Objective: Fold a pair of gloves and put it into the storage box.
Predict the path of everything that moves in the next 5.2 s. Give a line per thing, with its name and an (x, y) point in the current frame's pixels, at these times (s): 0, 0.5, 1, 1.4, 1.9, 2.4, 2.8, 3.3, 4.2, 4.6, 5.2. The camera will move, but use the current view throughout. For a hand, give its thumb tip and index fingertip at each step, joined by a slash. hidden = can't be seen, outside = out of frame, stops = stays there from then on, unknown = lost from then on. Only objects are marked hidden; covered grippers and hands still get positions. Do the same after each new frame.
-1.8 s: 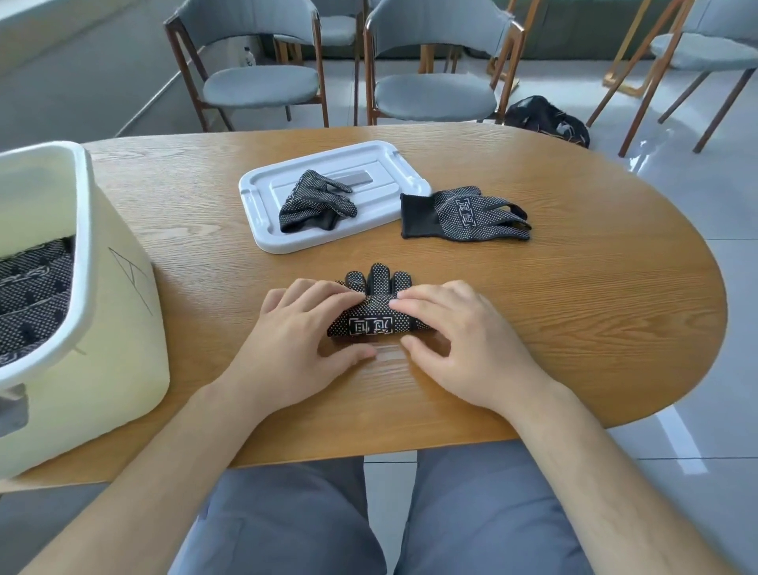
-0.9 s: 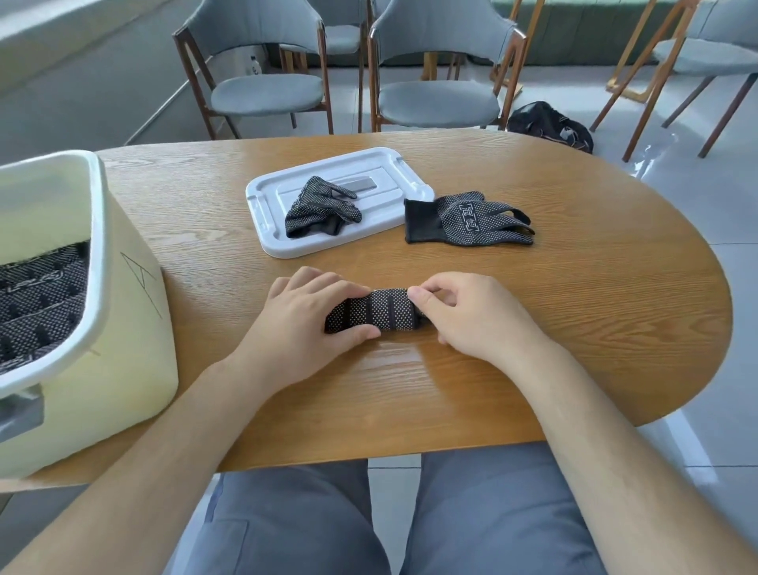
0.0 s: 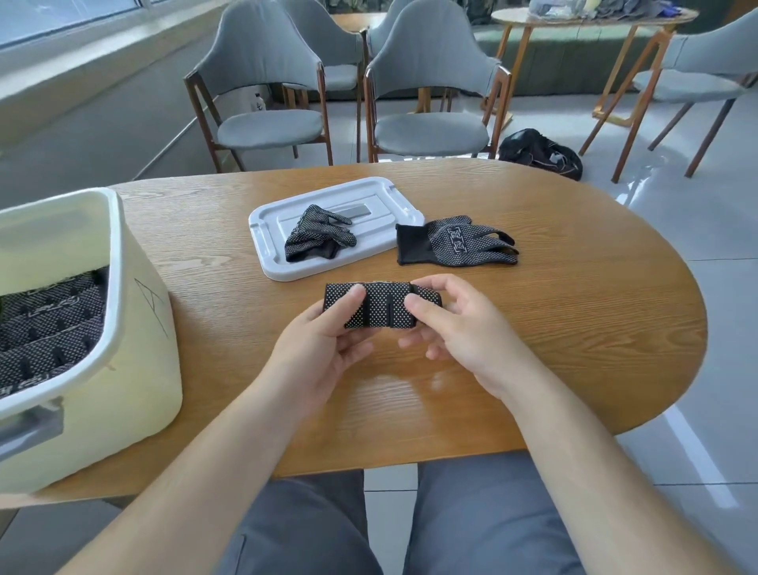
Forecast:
rolled pair of black dotted gloves: (381, 305) (288, 245) outside (5, 291) (26, 289) (45, 288) stops
black dotted work glove: (319, 234) (319, 234) (319, 234) (319, 234) (319, 234) (319, 234) (319, 234) (319, 234) (355, 244) (380, 248) (371, 271)
left hand: (363, 292)/(371, 298) (267, 249)/(269, 227) outside/(6, 280) (17, 290)/(24, 272) (19, 290)/(20, 276) outside (111, 188)/(142, 194) (322, 273)/(326, 270) (330, 256)/(348, 245) (343, 237)/(338, 233) (346, 261)/(340, 261)
right hand: (407, 296)/(410, 286) (318, 235)/(325, 213) (24, 264)/outside (40, 268)/(43, 264) (64, 271)/(60, 258) (39, 275)/(62, 269) (139, 197)/(151, 204) (349, 289)/(344, 288) (353, 236)/(362, 222) (381, 249)/(392, 235) (387, 271)/(396, 262)

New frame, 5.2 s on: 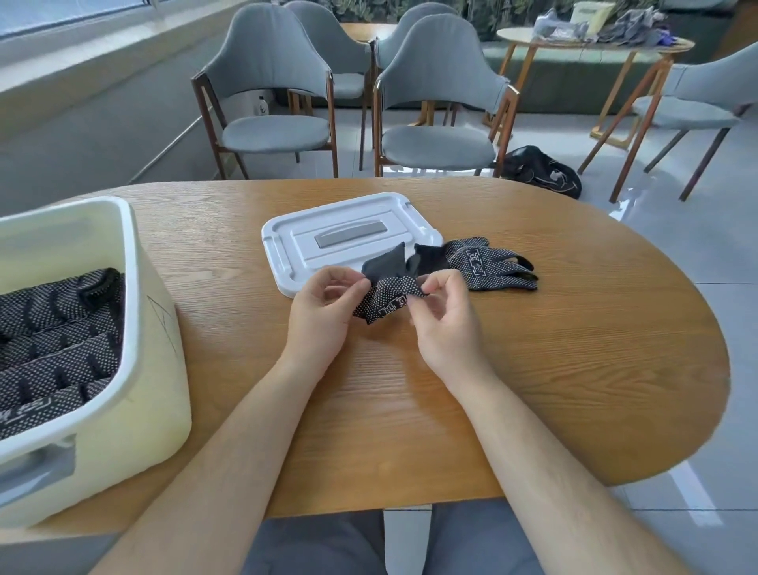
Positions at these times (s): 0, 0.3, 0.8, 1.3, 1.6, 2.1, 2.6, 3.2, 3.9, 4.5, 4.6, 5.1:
black dotted work glove: (390, 292) (388, 304) (396, 298) (424, 307) (422, 273) (402, 318) (408, 363) stops
black dotted work glove: (476, 264) (476, 264) (476, 264) (476, 264) (476, 264) (476, 264) (476, 264) (480, 258) (484, 261) (432, 266) (420, 275) (417, 268)
left hand: (367, 283)/(361, 282) (363, 284)/(357, 287) (381, 294)/(369, 272) (395, 281)/(398, 267) (402, 235)/(400, 208) (388, 376)/(393, 366) (403, 333)/(408, 335) (431, 263)/(429, 254) (451, 262)/(454, 246) (414, 203)/(414, 206) (404, 207)/(400, 209) (387, 289)/(386, 280)
right hand: (410, 295)/(422, 287) (408, 303)/(416, 297) (405, 290)/(409, 283) (447, 262)/(434, 252) (435, 222)/(431, 225) (420, 376)/(410, 366) (443, 334)/(433, 338) (457, 283)/(452, 275) (474, 269)/(466, 261) (458, 215)/(451, 209) (442, 219)/(437, 216) (436, 291)/(428, 274)

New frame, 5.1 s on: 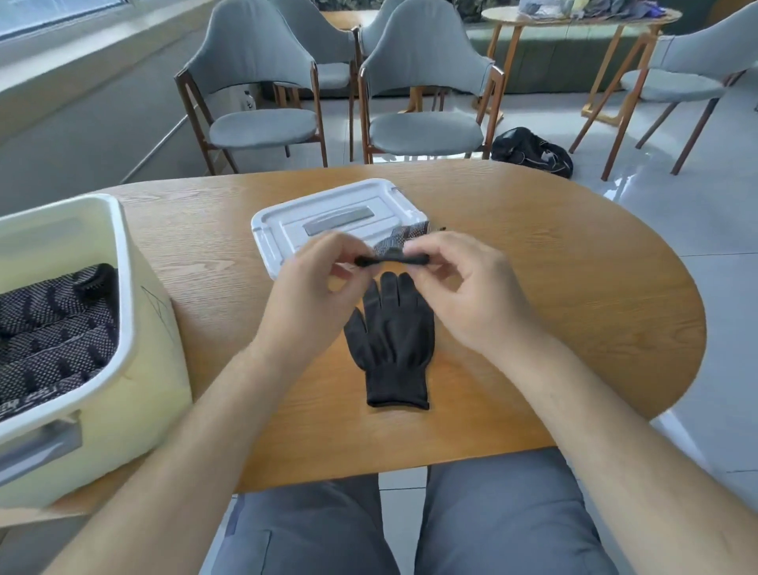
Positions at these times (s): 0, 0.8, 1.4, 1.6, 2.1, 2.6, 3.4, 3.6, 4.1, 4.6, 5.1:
black dotted work glove: (393, 340) (393, 340) (391, 284) (394, 275) (397, 240) (396, 241) (402, 185) (402, 277) (407, 332) stops
black dotted work glove: (396, 245) (394, 338) (401, 282) (400, 273) (402, 236) (402, 238) (405, 186) (403, 275) (403, 331) (399, 332) (406, 326)
left hand: (370, 268)/(368, 260) (388, 410)/(377, 388) (385, 228)/(355, 235) (380, 216)/(355, 218) (381, 198)/(371, 194) (376, 183)/(364, 183) (380, 154)/(378, 144) (381, 305)/(383, 293) (359, 322)/(359, 322) (350, 318)/(347, 314) (375, 323)/(369, 306)
right hand: (417, 267)/(408, 252) (412, 398)/(409, 385) (419, 241)/(448, 232) (415, 221)/(437, 212) (427, 193)/(433, 197) (430, 189)/(446, 173) (429, 160)/(430, 149) (429, 316)/(428, 304) (413, 318)/(413, 323) (365, 317)/(364, 316) (387, 399)/(390, 383)

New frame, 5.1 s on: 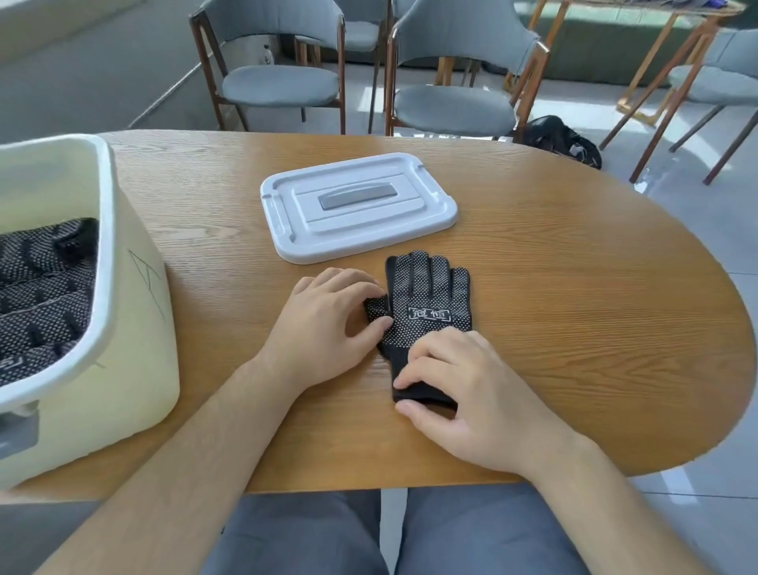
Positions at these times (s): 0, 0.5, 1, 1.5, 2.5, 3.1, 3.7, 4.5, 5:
left hand: (390, 317)/(384, 296) (389, 284)/(391, 270) (381, 278)/(385, 267) (406, 300)/(395, 274) (426, 307)/(421, 276) (425, 313)/(418, 282) (437, 403)/(447, 347) (415, 379)/(408, 367) (416, 346)/(415, 329)
right hand: (398, 404)/(403, 386) (395, 267)/(398, 264) (390, 267)/(389, 265) (415, 258)/(418, 257) (431, 264)/(431, 263) (456, 272)/(458, 276) (453, 269)/(452, 275) (439, 388)/(432, 359) (447, 340)/(438, 314)

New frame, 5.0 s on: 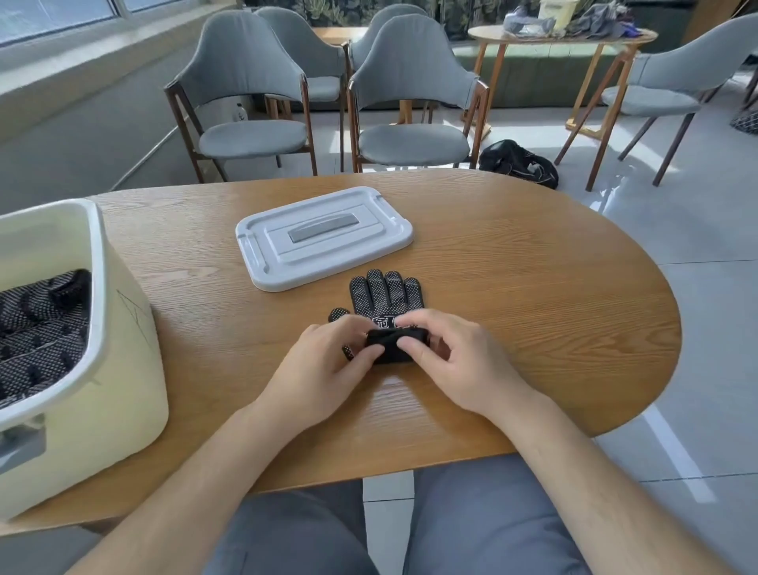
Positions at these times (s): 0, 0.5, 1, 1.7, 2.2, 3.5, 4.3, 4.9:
black dotted work glove: (388, 326) (386, 327) (390, 342) (391, 338) (400, 330) (262, 208) outside (14, 299)
black dotted work glove: (388, 322) (386, 323) (390, 338) (391, 335) (400, 329) (261, 208) outside (14, 299)
left hand: (379, 349)/(376, 334) (381, 371)/(377, 341) (371, 363)/(374, 351) (383, 364)/(382, 345) (394, 331)/(384, 317) (245, 213)/(236, 185) outside outside/(6, 242)
right hand: (404, 340)/(395, 319) (404, 357)/(397, 331) (412, 351)/(401, 345) (412, 362)/(401, 340) (410, 303)/(419, 295) (303, 191)/(301, 166) (26, 308)/(49, 306) (8, 225)/(29, 236)

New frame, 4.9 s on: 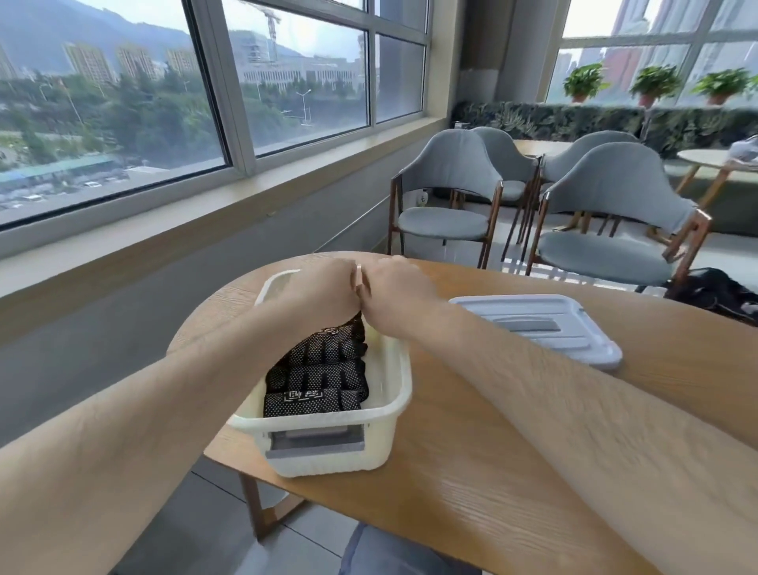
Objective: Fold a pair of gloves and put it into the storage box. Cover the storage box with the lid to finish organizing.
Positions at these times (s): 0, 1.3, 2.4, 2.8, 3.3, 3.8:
white plastic lid with grey handle: (533, 328) (538, 329) (352, 318) (321, 328) (325, 337) (324, 338)
left hand: (343, 282)/(345, 288) (470, 321)/(456, 319) (331, 252)/(348, 252) (317, 264)/(331, 263) (325, 267)/(343, 267) (327, 269)/(336, 268)
right hand: (364, 282)/(367, 290) (618, 334)/(616, 324) (333, 399)/(338, 371) (280, 418)/(287, 388) (280, 467)/(291, 398) (295, 406)/(292, 397)

